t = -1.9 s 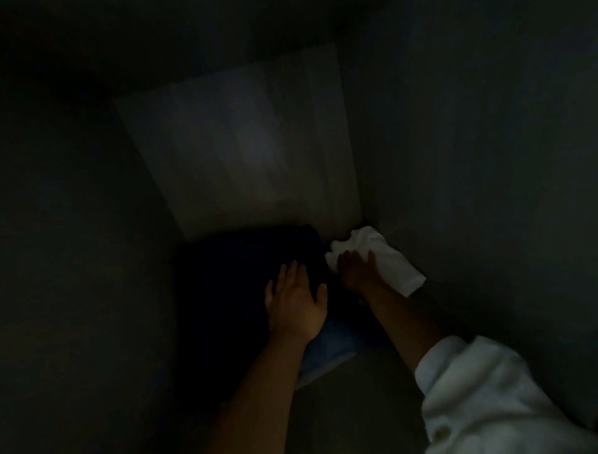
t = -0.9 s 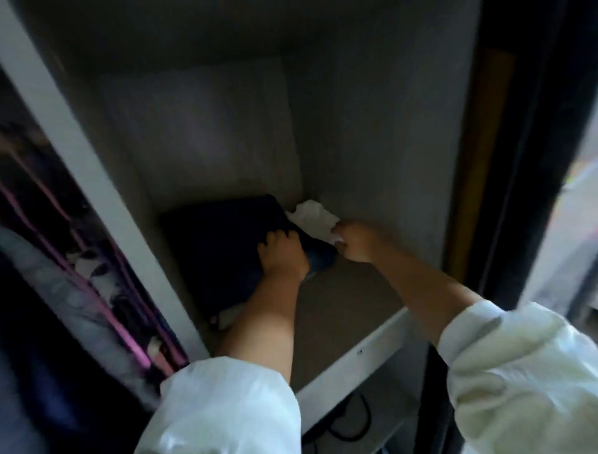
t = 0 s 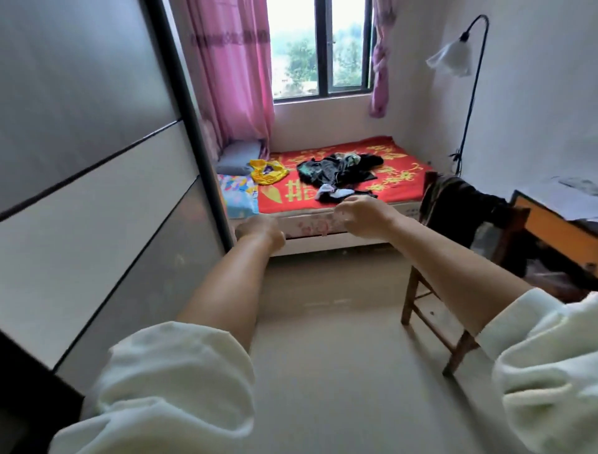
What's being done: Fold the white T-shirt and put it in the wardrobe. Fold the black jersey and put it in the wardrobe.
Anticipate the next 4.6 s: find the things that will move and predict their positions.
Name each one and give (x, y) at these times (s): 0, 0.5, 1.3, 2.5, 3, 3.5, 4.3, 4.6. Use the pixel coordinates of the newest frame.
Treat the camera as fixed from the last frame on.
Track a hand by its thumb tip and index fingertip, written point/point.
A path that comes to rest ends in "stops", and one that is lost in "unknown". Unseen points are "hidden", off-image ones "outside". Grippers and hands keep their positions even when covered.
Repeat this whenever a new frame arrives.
black number 23 jersey with white sleeves: (338, 195) (338, 195) (338, 195) (343, 189) (343, 196) (336, 166) (345, 120) (340, 114)
left hand: (276, 231)/(268, 226) (320, 150)/(315, 148) (320, 146)/(317, 149) (316, 188)/(316, 192) (321, 194)/(320, 196) (321, 159)/(320, 161) (332, 100)/(335, 98) (323, 101)/(326, 97)
right hand: (343, 219)/(333, 209) (374, 152)/(369, 149) (366, 139)/(365, 143) (332, 189)/(329, 190) (342, 196)/(340, 200) unknown

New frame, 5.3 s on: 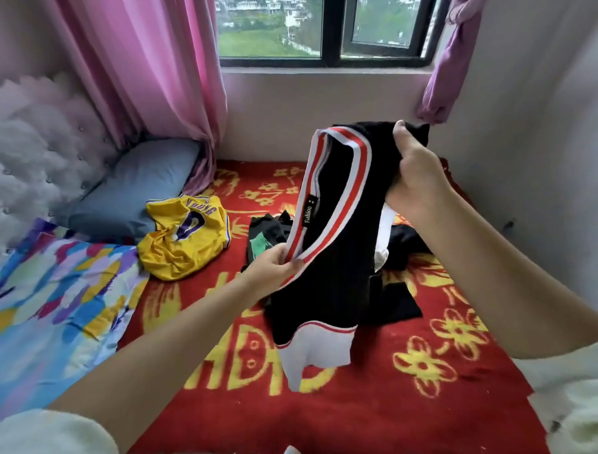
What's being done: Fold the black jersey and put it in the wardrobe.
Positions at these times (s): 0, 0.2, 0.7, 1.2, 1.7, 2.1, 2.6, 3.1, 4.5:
black number 23 jersey with white sleeves: (336, 257) (317, 261) (282, 335) (224, 353) outside outside outside (174, 372) (186, 365)
left hand: (303, 263)/(305, 252) (274, 230)/(267, 222) (241, 249)/(243, 253) (53, 306)/(68, 296) outside outside outside (84, 317)/(90, 316) (214, 322)/(214, 307)
right hand: (392, 125)/(359, 132) (382, 157)/(371, 166) (270, 290)/(257, 259) (298, 276)/(280, 275) outside outside (224, 328)/(224, 326) (241, 291)/(242, 294) (265, 334)/(280, 340)

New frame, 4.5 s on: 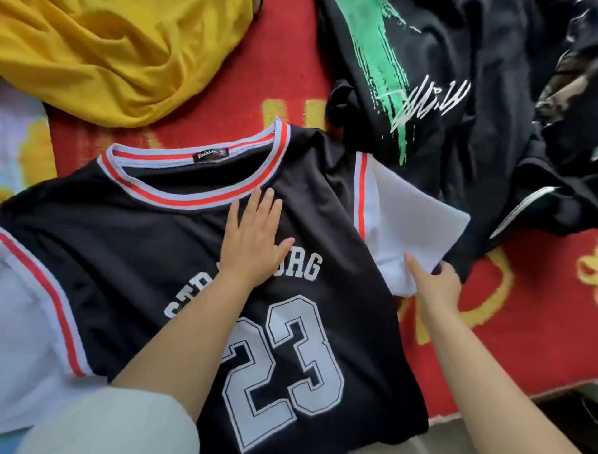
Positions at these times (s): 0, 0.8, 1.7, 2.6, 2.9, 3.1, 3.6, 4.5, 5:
black number 23 jersey with white sleeves: (257, 314) (271, 318) (273, 325) (279, 304) (276, 311) (269, 314) (257, 332) (205, 385) (242, 340)
left hand: (291, 232)/(273, 193) (289, 234)/(276, 194) (254, 250)/(223, 229) (349, 148)/(341, 137) (301, 234)/(283, 230) (273, 218)/(273, 228) (141, 316)/(118, 288) outside (140, 373)/(120, 340)
right hand: (408, 254)/(427, 256) (492, 194)/(483, 199) (366, 247)/(366, 223) (390, 276)/(388, 254) (394, 301)/(367, 259) (381, 302)/(358, 258) (309, 328)/(294, 274) (192, 358)/(164, 320) (249, 280)/(242, 267)

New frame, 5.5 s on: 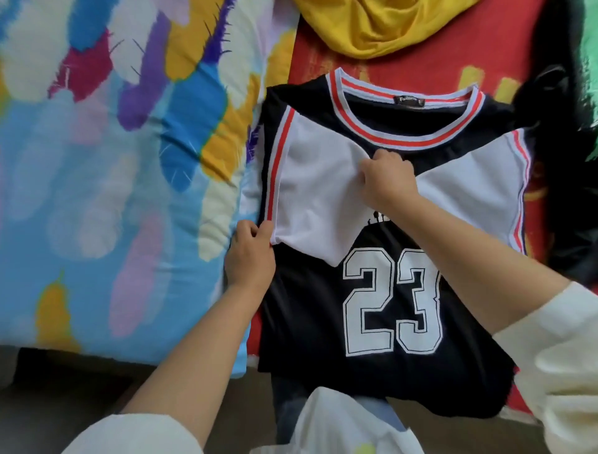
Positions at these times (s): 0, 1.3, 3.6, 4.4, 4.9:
black number 23 jersey with white sleeves: (391, 253) (389, 279) hidden (413, 290) (413, 239)
left hand: (260, 252)/(266, 236) (305, 402)/(260, 390) unknown
right hand: (369, 177)/(367, 170) (476, 428)/(506, 409) unknown

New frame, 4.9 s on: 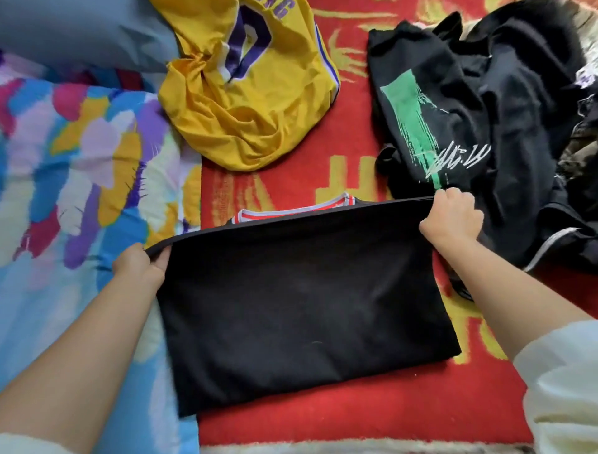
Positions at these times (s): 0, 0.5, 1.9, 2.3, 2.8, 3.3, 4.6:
black number 23 jersey with white sleeves: (304, 300) (303, 285) (315, 284) (320, 277) (355, 298) (332, 295) (245, 289)
left hand: (140, 246)/(143, 238) (219, 266)/(207, 252) (327, 261)/(327, 236) (390, 260)/(379, 251) (390, 234)/(421, 226) (352, 215)/(361, 211) (179, 357)/(214, 341)
right hand: (434, 220)/(441, 202) (440, 192)/(443, 172) (401, 280)/(398, 276) (415, 312)/(425, 323) (419, 329)/(428, 334) (389, 344)/(426, 349) (344, 365)/(305, 329)

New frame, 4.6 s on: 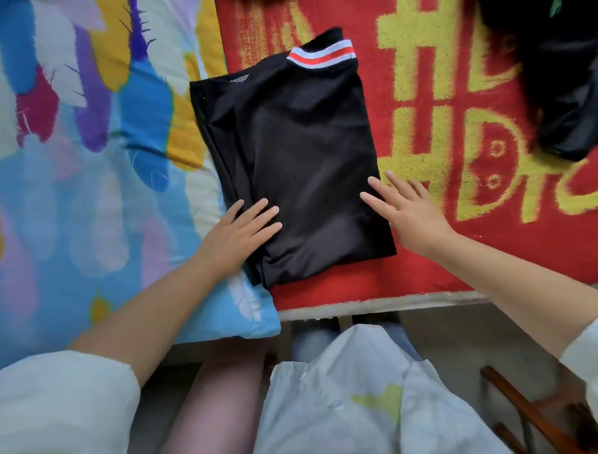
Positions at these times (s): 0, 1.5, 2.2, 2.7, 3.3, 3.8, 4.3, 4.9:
black number 23 jersey with white sleeves: (299, 164) (310, 204) (316, 201) (316, 209) (345, 229) (359, 262) outside outside
left hand: (242, 239)/(275, 222) (261, 207)/(250, 195) (245, 175)/(223, 182) (289, 204)/(232, 210) (310, 226)/(271, 222) (331, 278)/(299, 255) outside outside
right hand: (412, 232)/(370, 202) (371, 179)/(363, 183) (381, 139)/(386, 137) (361, 205)/(366, 193) (394, 220)/(391, 216) (409, 248)/(398, 240) (416, 367)/(407, 377) outside

